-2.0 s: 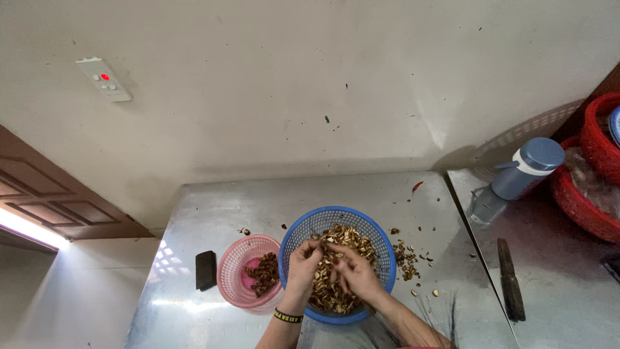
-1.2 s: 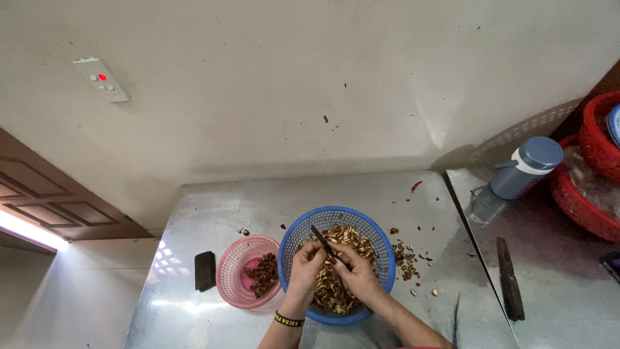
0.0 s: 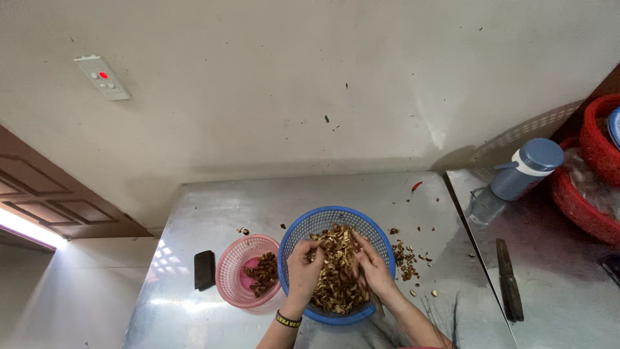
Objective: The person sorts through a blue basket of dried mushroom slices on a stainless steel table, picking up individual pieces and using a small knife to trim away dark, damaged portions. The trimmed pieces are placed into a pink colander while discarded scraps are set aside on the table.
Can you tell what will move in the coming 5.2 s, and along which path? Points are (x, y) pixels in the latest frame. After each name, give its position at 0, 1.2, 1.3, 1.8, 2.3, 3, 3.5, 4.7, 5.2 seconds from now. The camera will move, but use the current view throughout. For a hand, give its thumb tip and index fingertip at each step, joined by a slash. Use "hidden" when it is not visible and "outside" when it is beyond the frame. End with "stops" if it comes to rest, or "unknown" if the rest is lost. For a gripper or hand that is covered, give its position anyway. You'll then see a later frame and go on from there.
small dark knife: (362, 274) (339, 267) (339, 265) (368, 287) (362, 289) (328, 303) (340, 290) (342, 287) (361, 277)
brown mushroom piece: hidden hidden hidden hidden hidden (302, 282) (327, 276) stops
left hand: (321, 248)/(320, 243) (330, 258)/(329, 263) (330, 258)/(328, 262) (323, 263)/(318, 260) (252, 267)/(250, 265) (303, 284)/(302, 280) (328, 278)/(334, 272) stops
right hand: (359, 252)/(353, 236) (345, 282)/(340, 251) (344, 279)/(340, 252) (362, 265)/(356, 248) (359, 273)/(350, 283) (335, 301)/(322, 296) (346, 305)/(343, 272) (350, 302)/(346, 270) (361, 287)/(357, 261)

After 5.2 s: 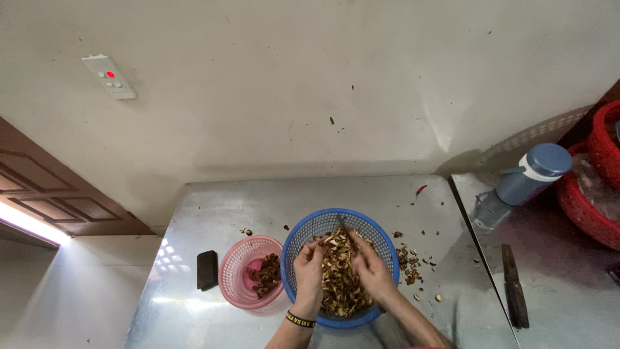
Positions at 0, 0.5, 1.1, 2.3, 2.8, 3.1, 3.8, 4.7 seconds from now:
small dark knife: (355, 247) (358, 261) (338, 259) (375, 277) (341, 287) (341, 283) (358, 278) (362, 264)
brown mushroom piece: hidden hidden hidden hidden (293, 262) (324, 262) (331, 265) (325, 256)
left hand: (320, 244)/(326, 244) (326, 248)/(331, 244) (322, 247)/(325, 240) (255, 268)/(252, 265) (290, 261)/(294, 257) (323, 262)/(322, 258) (330, 268)/(331, 265) (323, 260)/(326, 256)
right hand: (354, 257)/(351, 232) (356, 254)/(351, 233) (348, 271)/(343, 241) (368, 273)/(363, 252) (343, 282)/(333, 263) (345, 293)/(338, 265) (356, 278)/(352, 254) (359, 269)/(357, 246)

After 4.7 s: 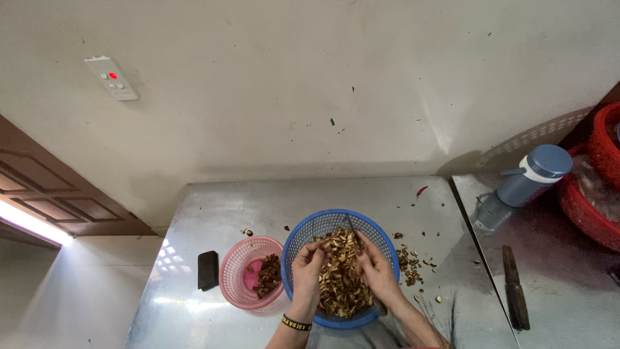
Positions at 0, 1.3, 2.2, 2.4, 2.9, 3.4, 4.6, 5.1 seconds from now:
small dark knife: (361, 252) (360, 257) (333, 263) (333, 260) (334, 265) (366, 277) (342, 283) (336, 263)
brown mushroom piece: hidden hidden hidden hidden hidden hidden (277, 254) (324, 254)
left hand: (321, 248)/(324, 244) (321, 250)/(325, 249) (324, 254)/(329, 251) (326, 257)/(330, 253) (325, 256)/(330, 251) (328, 260)/(326, 256) (275, 256)/(282, 254) (329, 254)/(332, 254)
right hand: (358, 257)/(356, 233) (358, 256)/(355, 233) (342, 282)/(334, 252) (343, 272)/(337, 249) (339, 278)/(333, 249) (360, 264)/(356, 245) (341, 286)/(332, 260) (344, 278)/(338, 248)

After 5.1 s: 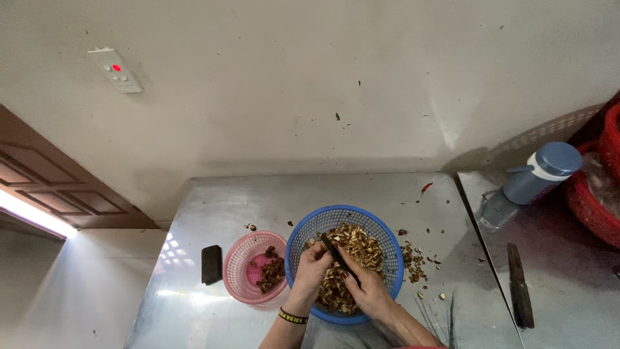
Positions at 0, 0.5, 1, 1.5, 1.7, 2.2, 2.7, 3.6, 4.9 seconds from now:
small dark knife: (340, 259) (370, 248) (360, 254) (344, 256) (359, 259) (341, 259) (362, 259) (338, 257) (338, 259)
left hand: (333, 250)/(336, 250) (337, 250)/(339, 250) (339, 253)/(340, 253) (336, 251)/(338, 250) (334, 249)/(336, 250) (332, 251)/(333, 251) (327, 254)/(326, 256) stops
right hand: (348, 275)/(342, 244) (367, 257)/(364, 235) (362, 260)/(356, 236) (350, 269)/(345, 245) (360, 259)/(354, 240) (347, 265)/(341, 239) (362, 262)/(357, 240) (346, 273)/(340, 248) (346, 273)/(338, 249)

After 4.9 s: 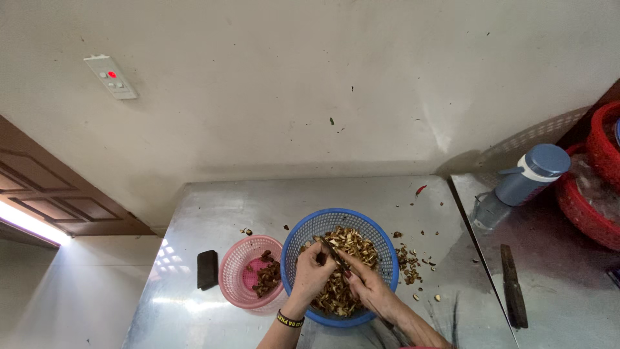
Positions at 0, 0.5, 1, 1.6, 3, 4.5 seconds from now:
small dark knife: (340, 261) (346, 264) (357, 262) (337, 261) (363, 275) (349, 258)
left hand: (332, 257)/(328, 260) (330, 255)/(327, 259) (330, 259)/(327, 261) (331, 259)/(331, 258) (259, 263)/(258, 256) (339, 246)/(342, 242)
right hand: (349, 274)/(340, 251) (356, 273)/(347, 248) (360, 262)/(350, 245) (344, 275)/(338, 253) (360, 275)/(353, 254) (356, 275)/(352, 244)

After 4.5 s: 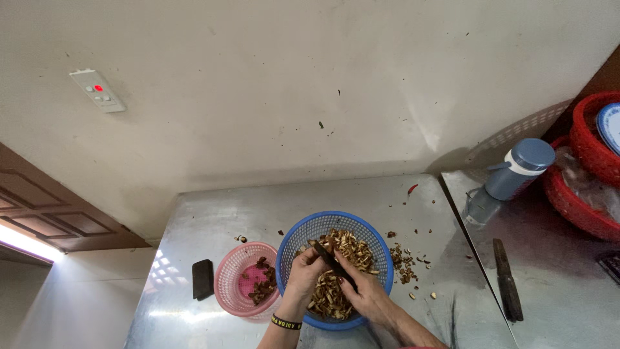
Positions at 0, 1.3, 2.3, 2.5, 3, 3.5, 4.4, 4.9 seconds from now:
small dark knife: (336, 266) (329, 263) (319, 261) (347, 257) (315, 262) (320, 263) (315, 267) (345, 253)
brown mushroom piece: (319, 253) (311, 252) (307, 255) (312, 254) (304, 255) (307, 249) (301, 254) (305, 257)
left hand: (326, 254)/(330, 249) (310, 257)/(313, 255) (313, 261)/(315, 259) (309, 261)/(309, 262) (309, 258)/(313, 256) (305, 253)/(310, 252) (305, 262)/(309, 257) (302, 264)/(304, 261)
right hand: (343, 283)/(339, 251) (333, 268)/(329, 242) (328, 269)/(321, 249) (344, 254)/(339, 237) (320, 270)/(313, 246) (326, 270)/(318, 245) (322, 281)/(315, 254) (343, 258)/(339, 238)

